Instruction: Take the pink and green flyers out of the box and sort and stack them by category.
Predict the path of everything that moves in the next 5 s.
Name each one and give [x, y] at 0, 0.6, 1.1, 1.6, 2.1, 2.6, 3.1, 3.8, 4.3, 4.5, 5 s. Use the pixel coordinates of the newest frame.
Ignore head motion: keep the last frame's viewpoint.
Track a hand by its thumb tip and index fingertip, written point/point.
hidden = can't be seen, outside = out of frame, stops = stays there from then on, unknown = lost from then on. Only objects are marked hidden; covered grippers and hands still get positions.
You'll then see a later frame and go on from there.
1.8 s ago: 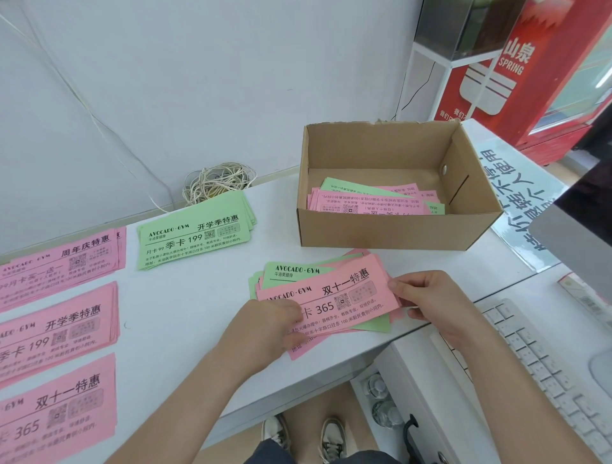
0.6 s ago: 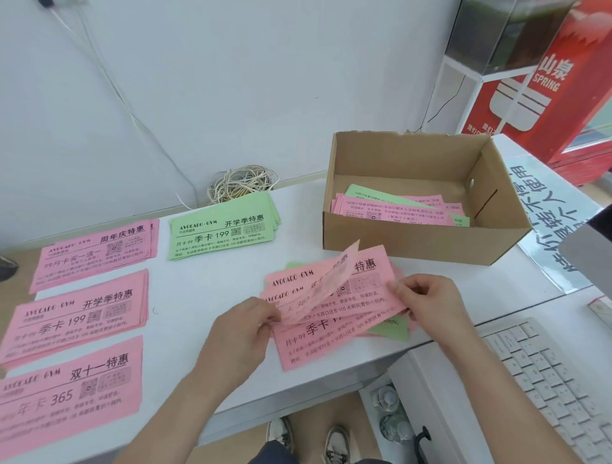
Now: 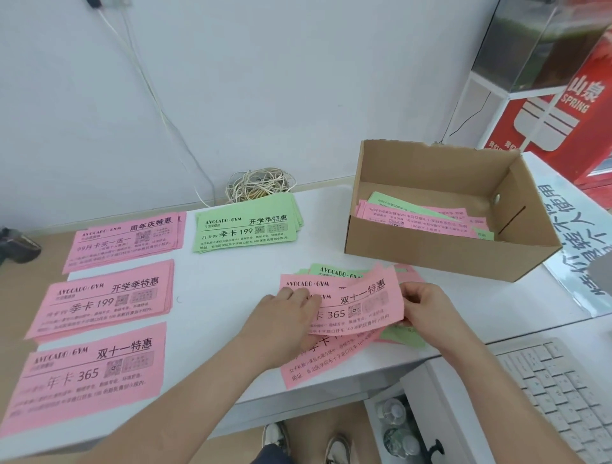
pink Double Eleven 365 flyer: [346, 306] [230, 238] [96, 371] [107, 383] [84, 396] [77, 395] stops
pink quarterly card 199 flyer: [335, 346] [237, 254] [107, 278] [72, 283] [69, 294] [87, 325] [118, 298] [112, 297] [108, 292] stops
left hand: [322, 329]/[320, 292] [212, 293]/[208, 298] [7, 387]/[24, 387] [9, 425]/[39, 396] [8, 374]/[29, 350] [14, 355]/[2, 345] [61, 413]/[72, 357] [78, 325]/[67, 292] [70, 320]/[78, 291] [108, 322]/[120, 306] [311, 307]/[318, 281]
right hand: [388, 300]/[384, 312] [254, 234]/[238, 248] [116, 252]/[150, 236] [109, 259]/[89, 252] [94, 281]/[70, 279] [133, 308]/[124, 313] [158, 291]/[164, 305] [131, 315]/[154, 267] [149, 300]/[158, 258] [198, 305]/[201, 259] [359, 341]/[367, 271]

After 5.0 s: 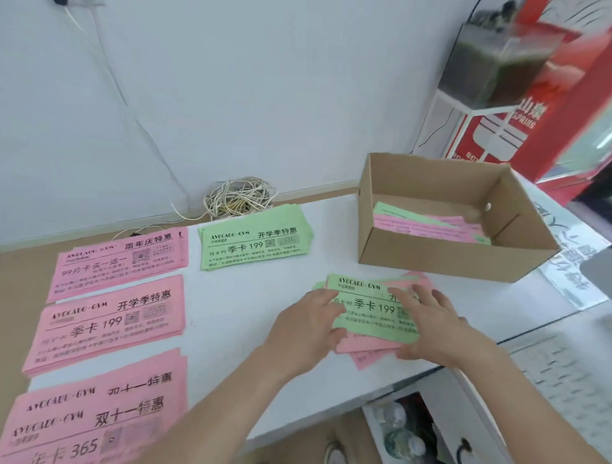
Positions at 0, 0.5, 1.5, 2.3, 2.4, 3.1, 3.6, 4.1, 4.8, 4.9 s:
green quarterly card 199 flyer: [373, 308] [386, 306] [261, 251] [261, 237] stops
bunch of pink Double Eleven 365 flyers: [363, 343] [363, 343] [363, 343] [363, 343] [363, 343] [379, 317] [380, 315] [381, 315] [385, 313] [386, 311]
left hand: [345, 321]/[345, 294] [336, 317]/[350, 296] [206, 255]/[214, 241] [240, 263]/[240, 240] [267, 286]/[272, 264] [368, 350]/[359, 317] [359, 337]/[352, 339] [392, 335]/[363, 327] [382, 341]/[381, 299] [381, 350]/[381, 318]
right hand: [392, 352]/[391, 281] [411, 326]/[409, 282] [307, 240]/[304, 222] [294, 274]/[303, 225] [325, 320]/[322, 256] [408, 351]/[404, 289] [429, 307]/[437, 285] [421, 293]/[431, 286] [440, 308]/[440, 289] [437, 295]/[432, 282]

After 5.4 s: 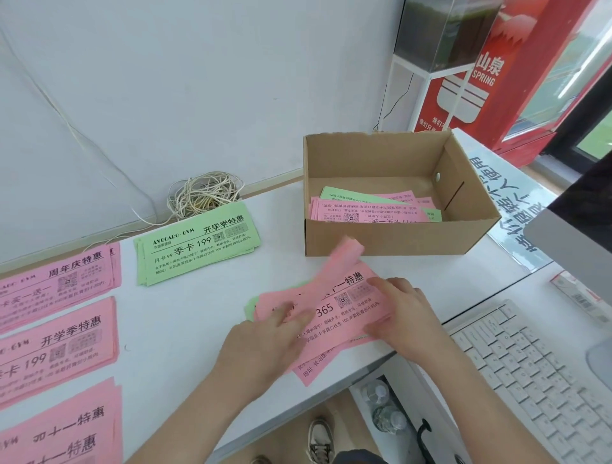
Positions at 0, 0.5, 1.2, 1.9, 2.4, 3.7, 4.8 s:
bunch of pink Double Eleven 365 flyers: [325, 304] [320, 291] [326, 293] [312, 281] [335, 321] outside [84, 452]
left hand: [304, 333]/[316, 300] [280, 316]/[278, 315] [305, 341]/[300, 330] [273, 318]/[274, 327] [288, 369]/[313, 315] outside outside/[24, 428]
right hand: [369, 327]/[369, 277] [387, 274]/[378, 272] [371, 261]/[362, 265] [390, 262]/[374, 280] [369, 257]/[362, 289] outside/[71, 426] outside/[71, 394]

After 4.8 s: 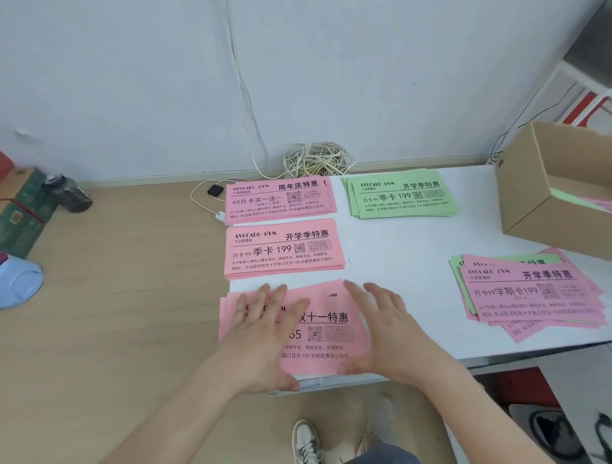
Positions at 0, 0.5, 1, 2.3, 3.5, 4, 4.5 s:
bunch of pink semester card 199 flyers: [531, 290] [531, 290] [531, 290] [548, 276] [557, 284] [568, 281] [554, 295]
left hand: [303, 378]/[306, 291] [292, 366]/[302, 291] [441, 299]/[436, 283] [492, 285]/[549, 260] [541, 313]/[579, 256] [564, 266]/[562, 214] [534, 309]/[521, 276]
right hand: [334, 369]/[344, 277] [332, 350]/[318, 285] [507, 319]/[510, 275] [583, 317]/[583, 258] [602, 273]/[595, 267] outside outside/[604, 266]

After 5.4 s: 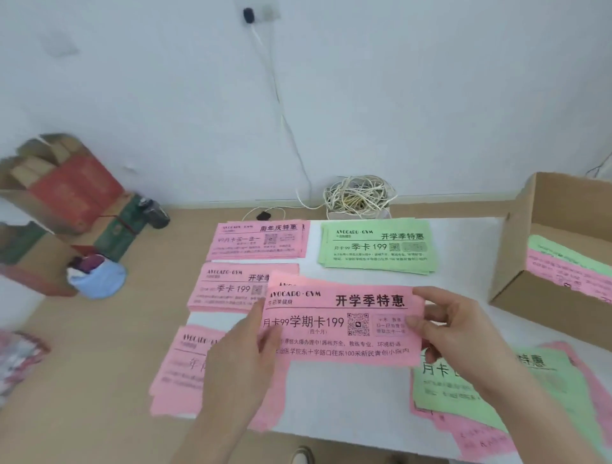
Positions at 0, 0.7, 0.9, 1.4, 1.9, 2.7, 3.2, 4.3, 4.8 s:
bunch of pink semester card 199 flyers: [342, 322] [233, 292] [238, 291] stops
bunch of green monthly card 88 flyers: [507, 390] [507, 390] [507, 390] [507, 390] [507, 390] [472, 373] [477, 367] [485, 361] [498, 380]
left hand: [280, 324]/[276, 297] [181, 288]/[186, 281] [202, 298]/[189, 267] [215, 293]/[207, 252] [409, 392]/[415, 346] [453, 421]/[445, 355] [470, 417]/[449, 374] [412, 340]/[411, 337] [406, 390]/[438, 379]
right hand: [408, 320]/[397, 295] [277, 278]/[281, 283] [260, 288]/[290, 258] [280, 326]/[299, 256] [411, 398]/[430, 320] [550, 388]/[553, 358] [580, 389]/[568, 362] [582, 401]/[560, 375] [565, 349]/[543, 365]

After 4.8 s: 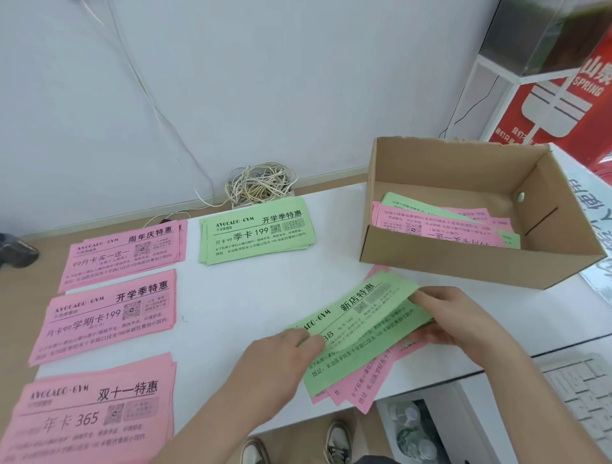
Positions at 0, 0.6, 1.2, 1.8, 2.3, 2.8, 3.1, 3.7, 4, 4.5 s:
bunch of green monthly card 88 flyers: [359, 328] [286, 285] [264, 291] [251, 292] stops
pink anniversary 99 flyer: [371, 378] [371, 378] [371, 378] [383, 356] [400, 349] [404, 355] [404, 360] [398, 297] [253, 264] [115, 268]
pink anniversary 99 flyer: hidden [313, 347] [313, 347] [313, 347] [330, 338] [370, 368] [378, 374] [361, 324] [296, 321] [117, 315]
left hand: [294, 363]/[319, 344] [229, 342]/[240, 300] [245, 332]/[250, 304] outside/[340, 413] [350, 367]/[356, 355] [346, 370]/[353, 352] [346, 377]/[354, 373] [283, 322]/[284, 300] [202, 348]/[214, 337] outside
right hand: [408, 285]/[398, 302] [330, 281]/[326, 269] [363, 352]/[362, 285] [402, 379]/[401, 312] [449, 333]/[444, 315] [444, 337]/[442, 316] [450, 320]/[435, 334] [449, 277]/[452, 290] [345, 259]/[331, 280] [240, 271]/[233, 267]

